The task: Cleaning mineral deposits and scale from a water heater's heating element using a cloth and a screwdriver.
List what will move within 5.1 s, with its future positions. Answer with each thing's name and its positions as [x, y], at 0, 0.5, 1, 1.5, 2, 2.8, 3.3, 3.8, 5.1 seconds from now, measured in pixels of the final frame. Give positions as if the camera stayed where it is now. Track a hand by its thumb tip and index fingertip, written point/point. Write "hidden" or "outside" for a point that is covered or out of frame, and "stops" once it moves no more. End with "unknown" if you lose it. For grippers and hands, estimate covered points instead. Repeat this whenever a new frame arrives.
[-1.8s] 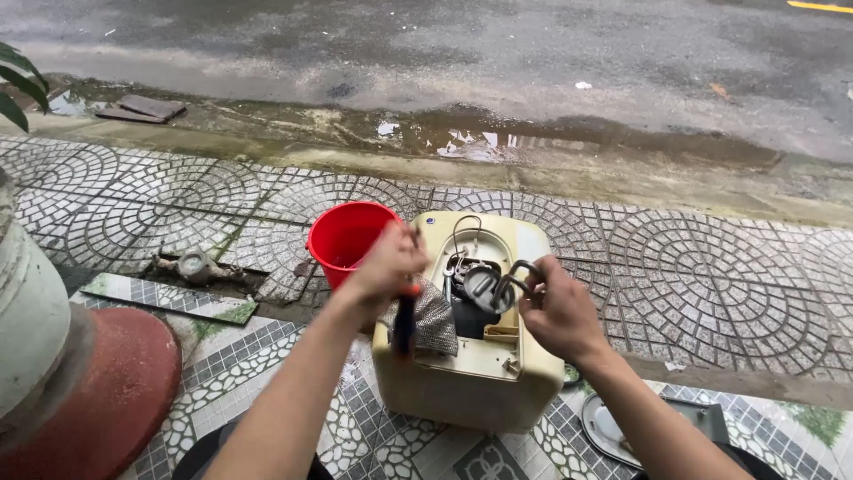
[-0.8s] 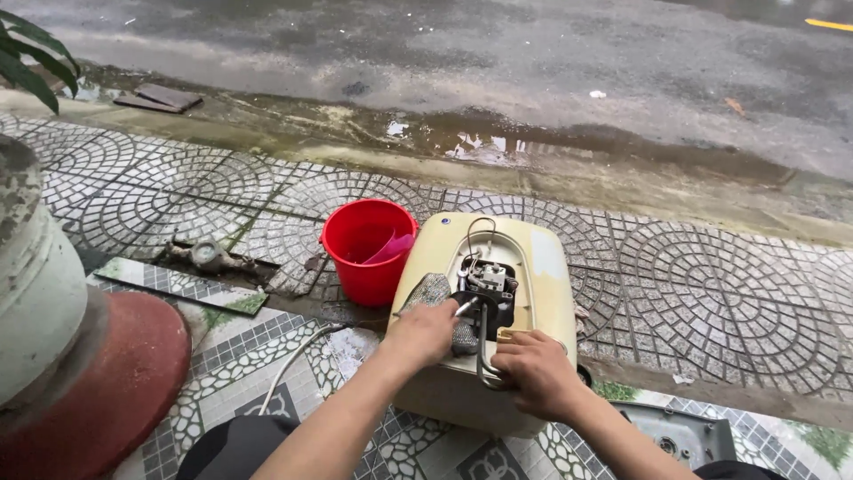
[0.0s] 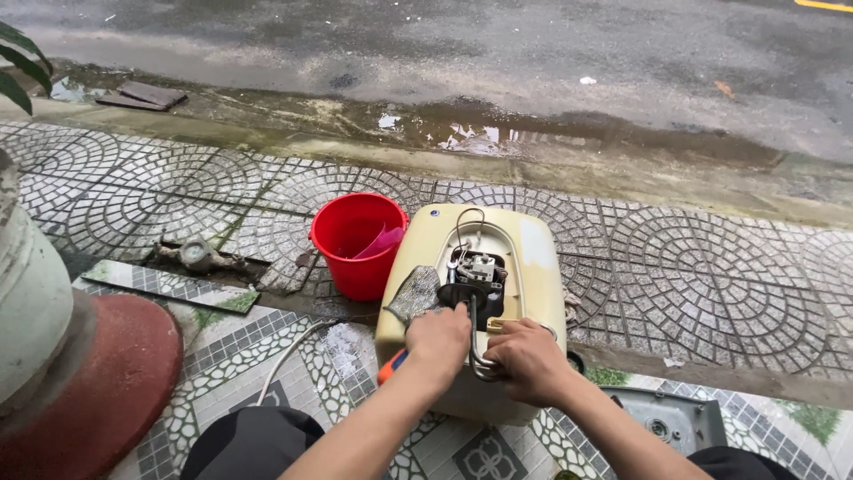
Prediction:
looped metal heating element: [475, 333] [475, 328] [476, 322] [532, 261] [510, 237] [351, 210] [357, 210] hidden [355, 219]
blue and orange screwdriver: [393, 367] [398, 379] [398, 369] [466, 268] [446, 351] [278, 238] [328, 237] [384, 237] [440, 316]
left hand: [454, 329]/[459, 321] [458, 342]/[461, 335] [458, 340]/[466, 337] [496, 298]/[478, 278] [522, 288]/[493, 283] [349, 220]/[341, 215] [355, 215]/[345, 217] [425, 204]/[430, 179] [456, 293]/[444, 262]
right hand: [504, 371]/[507, 380] [510, 375]/[507, 377] [508, 375]/[509, 377] [556, 271]/[558, 266] [546, 245]/[526, 261] [567, 219]/[565, 203] [549, 225]/[543, 214] [536, 236]/[548, 212] [478, 319]/[472, 285]

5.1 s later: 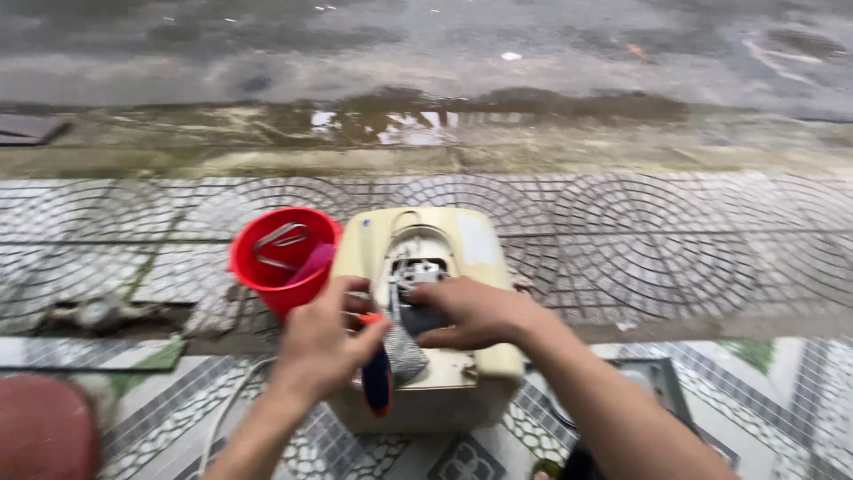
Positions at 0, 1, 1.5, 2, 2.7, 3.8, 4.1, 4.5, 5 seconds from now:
blue and orange screwdriver: [376, 353] [416, 307] [339, 299] [343, 303] [331, 277] [368, 308] [371, 316] [377, 311] [384, 307]
small metal bracket: [600, 412] [600, 412] [600, 412] [593, 413] [590, 429] [458, 226] [440, 229] stops
left hand: [389, 325]/[371, 290] [381, 334]/[388, 292] [288, 301]/[295, 301] [313, 310]/[310, 302] [311, 307]/[302, 281] [370, 336]/[368, 300] [368, 341]/[370, 302] [374, 337]/[367, 292] [380, 335]/[373, 288]
right hand: [421, 344]/[411, 305] [499, 295]/[499, 292] [596, 414]/[604, 400] [614, 431]/[602, 425] [603, 422]/[600, 424] [462, 257]/[464, 231] [447, 254]/[442, 230] [447, 247]/[440, 229] [446, 244]/[438, 230]

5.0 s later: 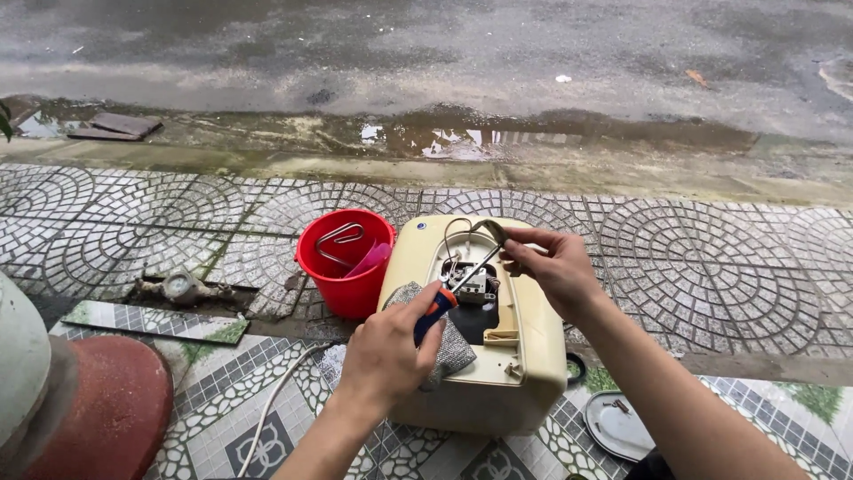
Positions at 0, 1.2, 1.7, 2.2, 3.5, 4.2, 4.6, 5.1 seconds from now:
blue and orange screwdriver: [446, 299] [453, 289] [462, 287] [459, 290] [510, 312] [503, 331] stops
silver mesh scouring cloth: [448, 344] [448, 344] [448, 344] [448, 344] [448, 344] [481, 251] [463, 260] [453, 256]
small metal bracket: [497, 237] [505, 233] [513, 230] [515, 229] [606, 207] [507, 249] [492, 272] hidden
left hand: [442, 323]/[436, 282] [430, 339]/[431, 294] [437, 315]/[419, 292] [418, 291]/[436, 318] [509, 336]/[499, 306] [455, 256]/[458, 242] [460, 270]/[438, 240] [451, 266]/[458, 271]
right hand: [506, 248]/[498, 235] [515, 244]/[510, 234] [521, 236]/[521, 227] [526, 236]/[525, 226] [585, 212]/[617, 204] [504, 249]/[507, 235] [459, 272]/[462, 260] [445, 289]/[449, 280]

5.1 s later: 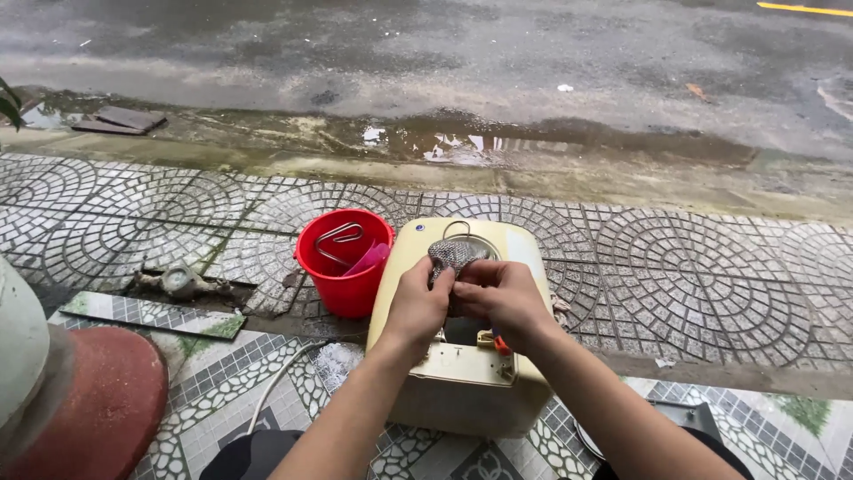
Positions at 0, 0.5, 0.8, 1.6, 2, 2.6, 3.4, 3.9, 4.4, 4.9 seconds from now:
silver mesh scouring cloth: [452, 256] [447, 238] [449, 241] [439, 249] [393, 241] [405, 247] [386, 227] [437, 260] [449, 270] [471, 288]
small metal bracket: hidden hidden hidden [465, 277] hidden hidden [477, 245] [465, 277] [460, 274] [455, 271]
left hand: [449, 266]/[456, 272] [436, 257]/[445, 261] [446, 252]/[443, 235] [453, 252]/[454, 243] [400, 229]/[410, 237] [428, 243]/[425, 254] [384, 224]/[382, 205] [424, 255]/[432, 252] [463, 266]/[456, 258] [463, 304]/[469, 274]
right hand: [443, 289]/[447, 281] [445, 290]/[452, 271] [445, 276]/[449, 258] [473, 266]/[464, 265] [457, 279]/[456, 238] [447, 277]/[446, 261] [483, 257]/[497, 270] [455, 278]/[457, 283] [464, 268]/[457, 269] [475, 257]/[476, 223]

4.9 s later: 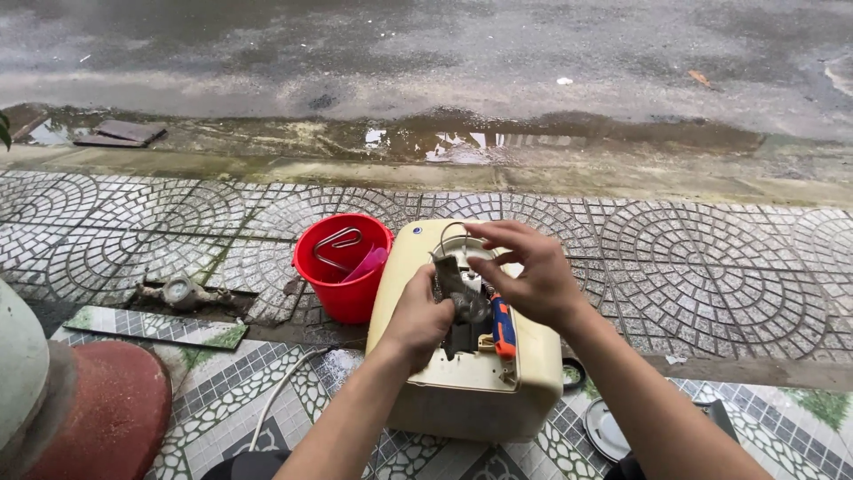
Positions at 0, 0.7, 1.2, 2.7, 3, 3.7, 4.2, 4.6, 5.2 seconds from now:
silver mesh scouring cloth: [460, 293] [463, 291] [456, 282] [434, 267] [435, 273] [411, 257] [443, 269] [459, 289] [455, 296]
left hand: [458, 307]/[465, 276] [451, 296]/[456, 276] [451, 298]/[455, 273] [438, 273]/[439, 265] [438, 265]/[433, 260] [424, 261]/[432, 250] [443, 252]/[461, 271] [466, 275]/[468, 281] [461, 285]/[472, 274]
right hand: [469, 259]/[468, 224] [470, 264]/[458, 254] [475, 254]/[467, 250] [452, 273]/[445, 270] [455, 257]/[456, 258] [437, 291]/[419, 269] [453, 311]/[448, 210] [460, 315]/[445, 232] [453, 313]/[449, 229]

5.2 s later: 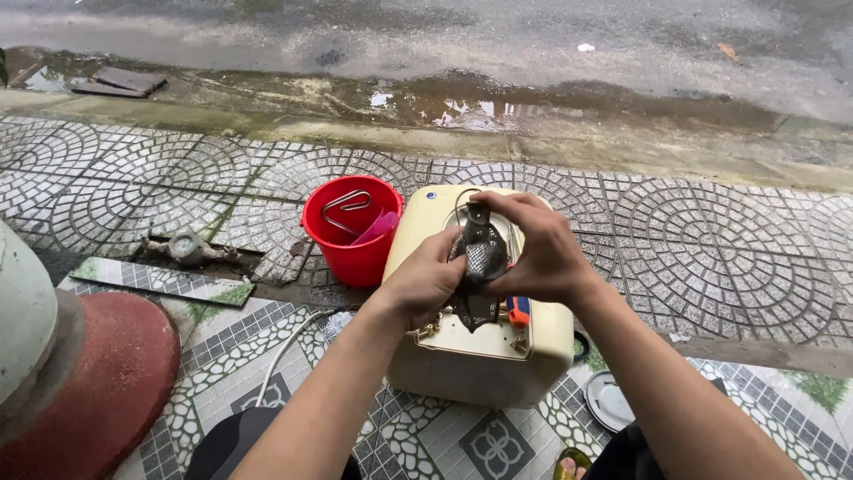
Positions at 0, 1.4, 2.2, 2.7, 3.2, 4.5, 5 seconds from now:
silver mesh scouring cloth: [477, 263] [457, 254] [426, 216] [443, 236] [469, 254] [477, 245] [447, 260]
small metal bracket: [477, 223] [471, 237] [451, 247] hidden hidden hidden hidden
left hand: [484, 252]/[496, 241] [466, 258]/[471, 254] [438, 211]/[445, 229] [453, 244]/[456, 255] [456, 254]/[466, 262] [480, 260]/[485, 235] [455, 263]/[460, 240]
right hand: [472, 280]/[474, 193] [452, 281]/[472, 214] [457, 255]/[451, 255] [478, 229]/[474, 207] [486, 231]/[464, 215] [502, 210]/[500, 208] [458, 276]/[470, 263]

